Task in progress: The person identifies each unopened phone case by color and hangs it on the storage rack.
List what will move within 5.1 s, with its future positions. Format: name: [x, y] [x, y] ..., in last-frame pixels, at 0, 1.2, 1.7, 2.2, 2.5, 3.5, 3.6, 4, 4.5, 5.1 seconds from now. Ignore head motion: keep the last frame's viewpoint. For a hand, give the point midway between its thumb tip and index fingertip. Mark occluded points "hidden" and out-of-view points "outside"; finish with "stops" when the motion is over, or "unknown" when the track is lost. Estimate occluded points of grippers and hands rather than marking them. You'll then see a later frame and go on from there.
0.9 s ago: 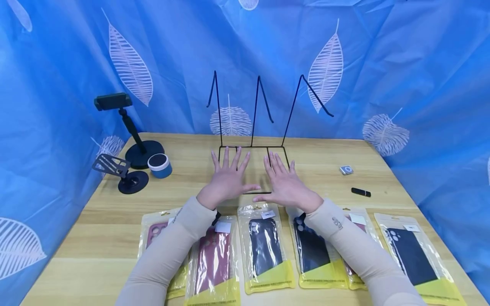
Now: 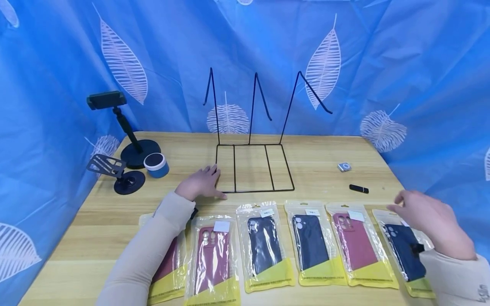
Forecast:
black phone case in yellow pouch: [406, 252] [412, 256] [414, 258] [415, 245] [401, 219] [325, 148] [324, 147] [313, 141] [306, 126] [300, 113]

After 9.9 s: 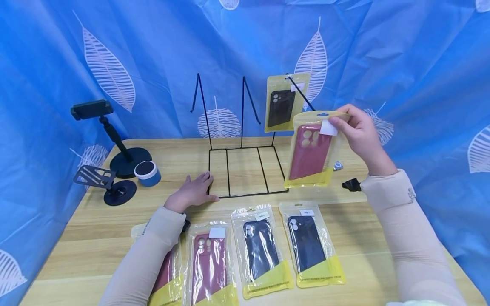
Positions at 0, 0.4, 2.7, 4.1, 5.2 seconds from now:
pink phone case in yellow pouch: [313, 151] [304, 144] [283, 107] stops
black phone case in yellow pouch: [309, 244] [309, 244] [309, 244] [309, 240] [306, 189]
right hand: [333, 119] [321, 113] [303, 85] [313, 207] [327, 168]

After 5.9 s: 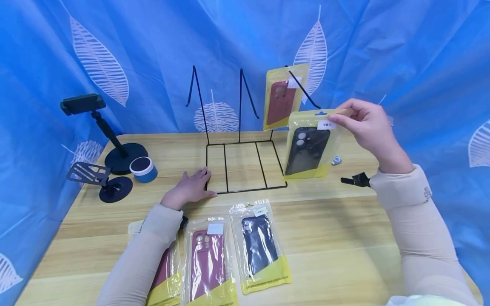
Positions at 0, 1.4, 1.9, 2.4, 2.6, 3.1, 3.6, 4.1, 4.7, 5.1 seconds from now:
black phone case in yellow pouch: [311, 148] [292, 116] [287, 108] [285, 104] stops
right hand: [333, 117] [309, 83] [301, 74] [301, 73] [302, 75] [314, 87] [284, 172] [278, 181] stops

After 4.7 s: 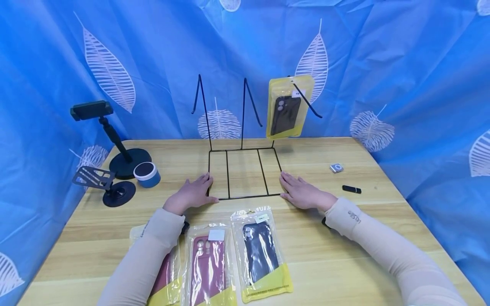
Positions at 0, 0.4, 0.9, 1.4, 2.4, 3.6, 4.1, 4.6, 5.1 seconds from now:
black phone case in yellow pouch: [260, 252] [260, 252] [260, 252] [262, 254] [261, 172] [255, 145] [252, 133] [252, 125] [251, 119]

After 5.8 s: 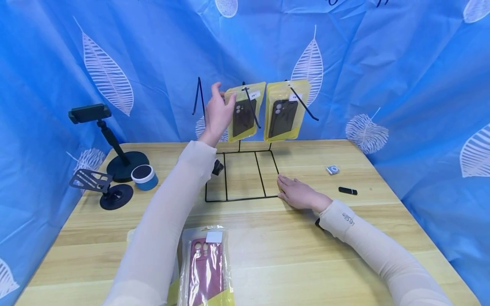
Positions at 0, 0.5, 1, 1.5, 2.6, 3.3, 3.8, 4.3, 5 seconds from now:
pink phone case in yellow pouch: [205, 271] [205, 271] [205, 271] [206, 273] [214, 273] [226, 219] [247, 173] [255, 160] [252, 147]
left hand: [227, 86] [219, 164] [200, 237] [197, 245] [193, 234] [211, 184] [234, 134] [245, 119] [243, 108]

